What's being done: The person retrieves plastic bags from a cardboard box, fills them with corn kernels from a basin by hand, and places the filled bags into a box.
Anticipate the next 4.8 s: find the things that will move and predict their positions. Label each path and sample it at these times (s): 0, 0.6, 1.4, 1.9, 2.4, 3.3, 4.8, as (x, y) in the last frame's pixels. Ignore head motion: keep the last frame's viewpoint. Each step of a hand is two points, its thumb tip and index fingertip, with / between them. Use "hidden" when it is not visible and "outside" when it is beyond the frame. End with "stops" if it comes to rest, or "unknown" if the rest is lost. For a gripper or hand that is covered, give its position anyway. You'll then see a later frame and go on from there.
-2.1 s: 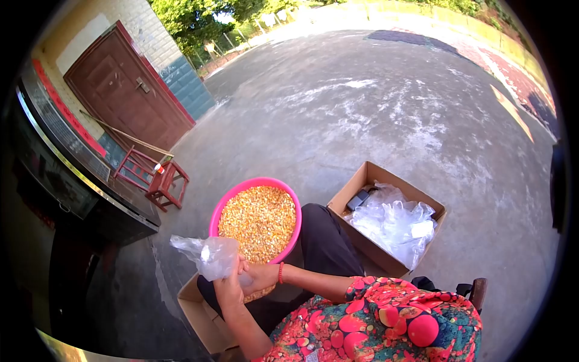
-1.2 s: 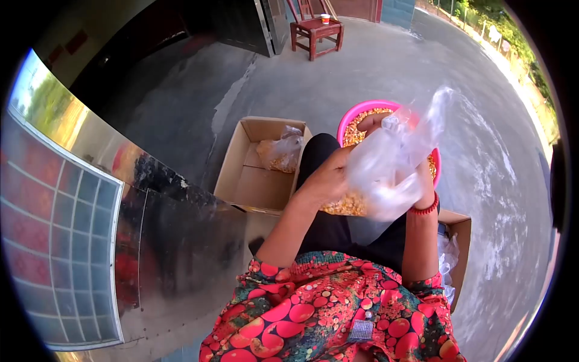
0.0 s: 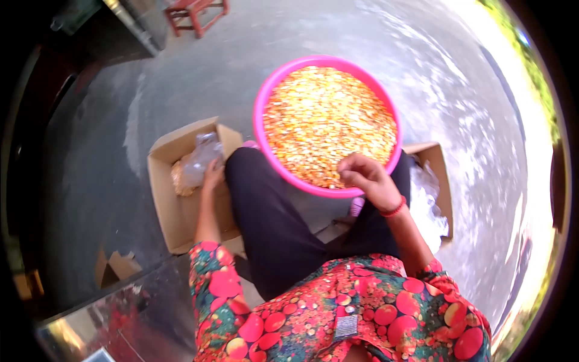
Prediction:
thin clear plastic bag: hidden hidden (418, 221) (461, 212) (430, 171) (353, 149) (367, 162)
left hand: (223, 165)/(218, 155) (293, 114)/(297, 105) (342, 159)/(346, 156) (406, 156)/(405, 141) (391, 152)/(392, 150) (295, 128)/(302, 125) (340, 164)/(345, 160)
right hand: (345, 175)/(341, 170) (424, 167)/(419, 163) (418, 224)/(417, 223) (474, 207)/(471, 206) (476, 204)/(473, 203) (354, 184)/(347, 169) (288, 112)/(277, 104)

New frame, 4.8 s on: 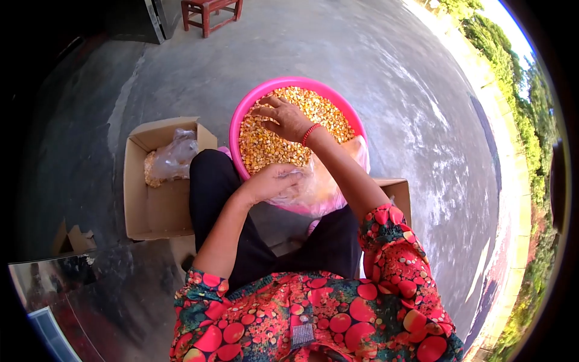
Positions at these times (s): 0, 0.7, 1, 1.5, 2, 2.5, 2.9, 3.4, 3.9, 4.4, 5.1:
thin clear plastic bag: (326, 181) (309, 166) (312, 170) (303, 166) (314, 176) (306, 177) (305, 171) (310, 172) (305, 172) (301, 170) (304, 165)
left hand: (300, 178)/(306, 177) (287, 159)/(284, 128) (284, 157)/(283, 122) (279, 160)/(272, 121) (286, 173)/(299, 142) (284, 168)/(299, 146) (284, 159)/(287, 130) (283, 163)/(293, 135) (281, 161)/(291, 133) (280, 159)/(289, 129) (276, 159)/(285, 127)
right hand: (263, 124)/(255, 115) (315, 86)/(309, 94) (292, 150)/(291, 161) (319, 170)/(310, 143) (323, 124)/(321, 123) (299, 128)/(302, 127) (317, 113)/(312, 123) (336, 126)/(333, 122) (319, 140)/(317, 135) (315, 120)/(308, 128) (327, 137)/(332, 137)

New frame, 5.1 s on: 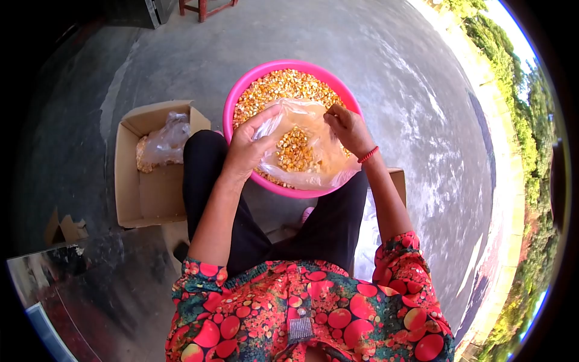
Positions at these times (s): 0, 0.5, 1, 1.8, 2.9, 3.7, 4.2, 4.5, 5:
thin clear plastic bag: (301, 148) (306, 151) (302, 152) (306, 147) (296, 153) (293, 156) (297, 153) stops
right hand: (325, 120)/(330, 121) (330, 132)/(336, 136) (314, 116)/(311, 102) (326, 85)/(319, 93) (296, 114)/(298, 108) (289, 109)/(285, 118) (296, 96)/(292, 88) (290, 108)/(291, 101) (322, 90)/(321, 100)

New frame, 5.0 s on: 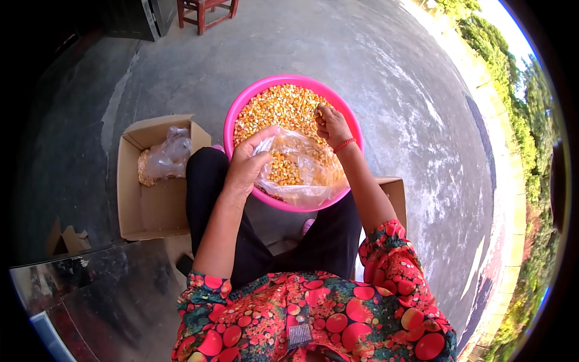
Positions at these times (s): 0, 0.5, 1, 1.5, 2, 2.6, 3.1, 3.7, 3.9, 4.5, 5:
right hand: (320, 105)/(319, 115) (272, 150)/(268, 152) (313, 131)/(313, 127) (327, 115)/(320, 120) (270, 149)/(267, 149) (292, 133)/(286, 125) (317, 119)/(317, 124) (279, 141)/(275, 141) (320, 118)/(318, 116) (321, 138)/(321, 135) (334, 102)/(327, 110)

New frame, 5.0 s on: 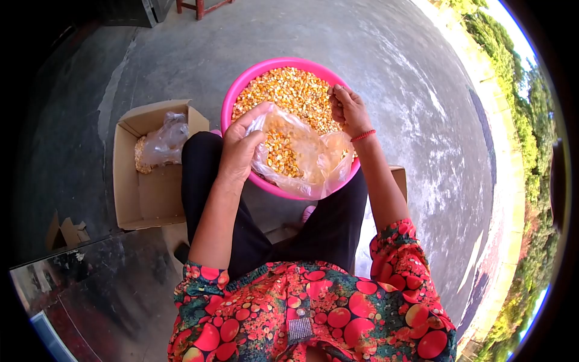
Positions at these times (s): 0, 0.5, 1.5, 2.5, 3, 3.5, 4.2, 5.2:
left hand: (264, 137)/(268, 105) (260, 134)/(262, 103) (254, 138)/(259, 101) (273, 145)/(261, 115) (263, 140)/(256, 121) (251, 131)/(253, 132) (254, 150)/(259, 143) (255, 157)/(255, 143)
right hand: (337, 86)/(331, 94) (331, 103)/(327, 111) (318, 166)/(300, 138) outside unknown

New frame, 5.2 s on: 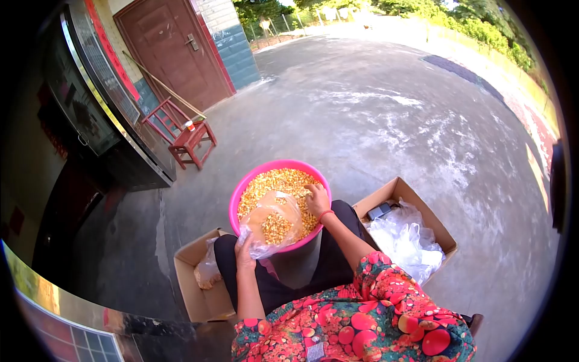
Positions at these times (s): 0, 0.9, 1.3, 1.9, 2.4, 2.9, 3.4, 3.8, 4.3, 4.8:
thin clear plastic bag: (271, 224) (268, 224) (268, 226) (264, 218) (265, 226) (269, 218) (268, 219) (267, 220) (264, 223) (257, 220)
left hand: (251, 234)/(250, 227) (247, 224)/(243, 217) (247, 215)/(247, 212) (233, 216)/(239, 212) (235, 220)/(240, 219) (231, 217)/(235, 215) (228, 220)/(236, 213) (242, 226)/(239, 219) (237, 217)/(239, 213) (232, 214)/(230, 206)
right hand: (307, 194)/(307, 187) (293, 199)/(292, 198) (262, 173)/(259, 179) (257, 208)/(257, 207) (291, 213)/(280, 200) (300, 176)/(296, 174) (295, 207)/(294, 198) (294, 192)/(296, 193) (255, 178)/(255, 185) (268, 200)/(258, 178)

